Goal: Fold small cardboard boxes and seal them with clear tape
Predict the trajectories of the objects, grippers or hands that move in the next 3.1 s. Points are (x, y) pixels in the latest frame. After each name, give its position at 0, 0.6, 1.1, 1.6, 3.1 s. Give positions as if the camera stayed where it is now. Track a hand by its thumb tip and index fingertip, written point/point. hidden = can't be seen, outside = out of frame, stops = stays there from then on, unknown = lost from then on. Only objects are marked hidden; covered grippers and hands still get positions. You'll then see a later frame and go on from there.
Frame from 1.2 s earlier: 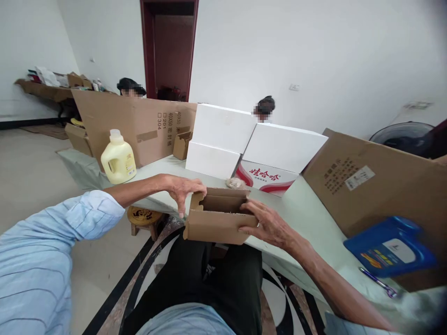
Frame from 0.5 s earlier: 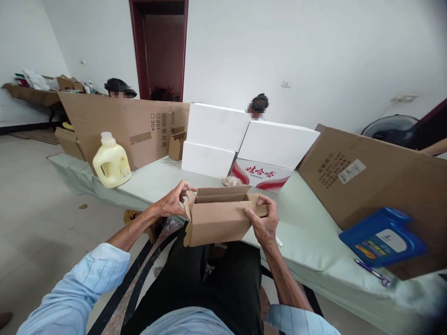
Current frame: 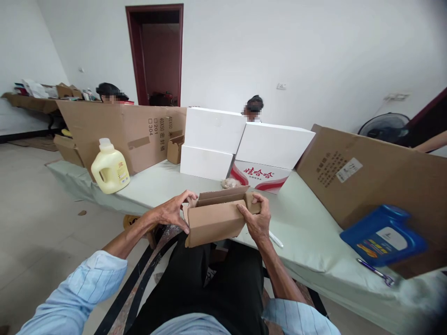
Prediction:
small brown cardboard box: (219, 217) (218, 212) (222, 213) (333, 202) (300, 179)
left hand: (190, 234)/(195, 201) (195, 199)/(180, 182) (199, 194)/(185, 177) (192, 205)/(190, 196) (199, 215)/(198, 215)
right hand: (240, 203)/(251, 196) (235, 216)/(251, 200) (243, 237)/(253, 250) (326, 225)/(325, 236) (298, 198)/(303, 197)

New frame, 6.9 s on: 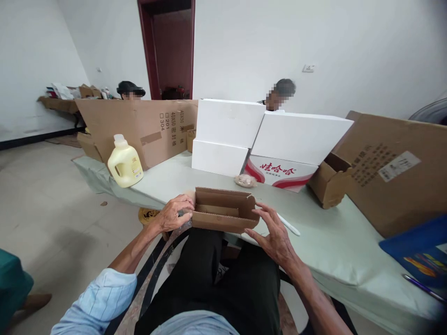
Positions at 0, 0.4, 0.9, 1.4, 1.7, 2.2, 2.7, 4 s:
small brown cardboard box: (223, 210) (225, 208) (224, 207) (228, 205) (231, 206) (231, 216) (224, 205) (221, 207)
white utility knife: (288, 224) (288, 224) (288, 224) (288, 224) (288, 224) (288, 224) (288, 224) (242, 210)
strip of clear tape: hidden hidden hidden hidden (228, 226) (234, 212) (223, 195) (221, 196)
left hand: (190, 213)/(193, 214) (194, 212)/(193, 215) (194, 210)/(193, 213) (194, 227)/(199, 192) (193, 221)/(211, 205) (200, 224)/(211, 191) (201, 221)/(205, 189) (200, 224)/(206, 199)
right hand: (247, 226)/(251, 208) (237, 226)/(241, 202) (233, 227)/(234, 209) (244, 214)/(244, 204) (251, 207)/(243, 212) (264, 204)/(245, 218) (256, 208)/(248, 213) (248, 211)/(243, 212)

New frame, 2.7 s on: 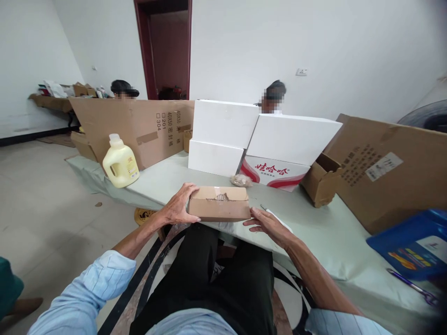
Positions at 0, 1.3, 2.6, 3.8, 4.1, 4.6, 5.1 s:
white utility knife: (279, 221) (237, 209) (243, 201) (278, 225) stops
left hand: (197, 220)/(201, 189) (196, 223)/(202, 198) (196, 224)/(202, 198) (197, 216)/(205, 196) (213, 206)/(215, 201) (213, 202)/(216, 205) (214, 201)/(214, 206)
right hand: (250, 207)/(243, 212) (242, 210)/(238, 211) (251, 199)/(256, 205) (225, 213)/(226, 198) (222, 213)/(223, 201) stops

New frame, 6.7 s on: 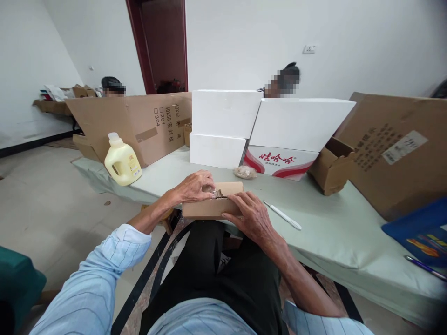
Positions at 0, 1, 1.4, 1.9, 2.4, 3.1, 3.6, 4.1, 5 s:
small brown cardboard box: (213, 201) (214, 201) (212, 202) (210, 204) (216, 208) (225, 207) (214, 200) stops
strip of clear tape: (214, 192) (215, 188) (215, 187) (210, 168) (245, 161) hidden hidden hidden hidden
left hand: (212, 194)/(214, 194) (213, 188)/(211, 194) (213, 185)/(211, 189) (218, 166)/(212, 168) (243, 163)/(242, 166) (248, 173)/(251, 170) (229, 165)/(234, 167) (188, 192)/(201, 190) (183, 226)/(197, 196)
right hand: (223, 211)/(227, 199) (224, 209)/(225, 191) (222, 212)/(224, 195) (221, 215)/(223, 197) (221, 222)/(224, 203) (227, 220)/(226, 204) (228, 210)/(226, 195) (231, 203)/(228, 186) (230, 216)/(233, 210)

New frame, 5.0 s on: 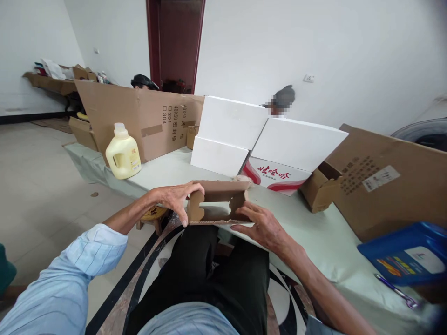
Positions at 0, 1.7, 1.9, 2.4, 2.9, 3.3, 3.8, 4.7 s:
small brown cardboard box: (219, 203) (227, 200) (226, 193) (222, 193) (222, 194) (221, 205) (441, 234) (350, 197)
left hand: (186, 227)/(202, 199) (199, 211)/(197, 184) (205, 188)/(189, 164) (200, 183)/(188, 167) (190, 187)/(186, 182) (190, 195)/(186, 190) (208, 206)/(204, 203) (215, 210)/(213, 211)
right hand: (233, 222)/(235, 217) (250, 199)/(241, 203) (263, 204)/(252, 188) (240, 208)/(239, 207) (239, 220)/(233, 218) (238, 237)/(237, 247) (369, 264)/(349, 264) (341, 214)/(337, 216)

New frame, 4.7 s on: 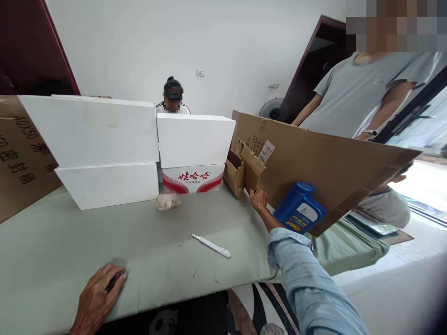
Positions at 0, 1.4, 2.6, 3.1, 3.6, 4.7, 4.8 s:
small brown cardboard box: (252, 169) (249, 165) (239, 185) stops
crumpled ball of clear tape: (168, 201) (168, 201) (117, 304) (101, 330) outside outside outside
left hand: (124, 274)/(125, 274) (125, 267)/(125, 273) (100, 329)/(102, 282) outside/(85, 315) outside outside outside
right hand: (252, 191)/(250, 192) (228, 197)/(231, 196) (138, 294)/(135, 287) outside/(124, 301) outside/(96, 333) outside outside

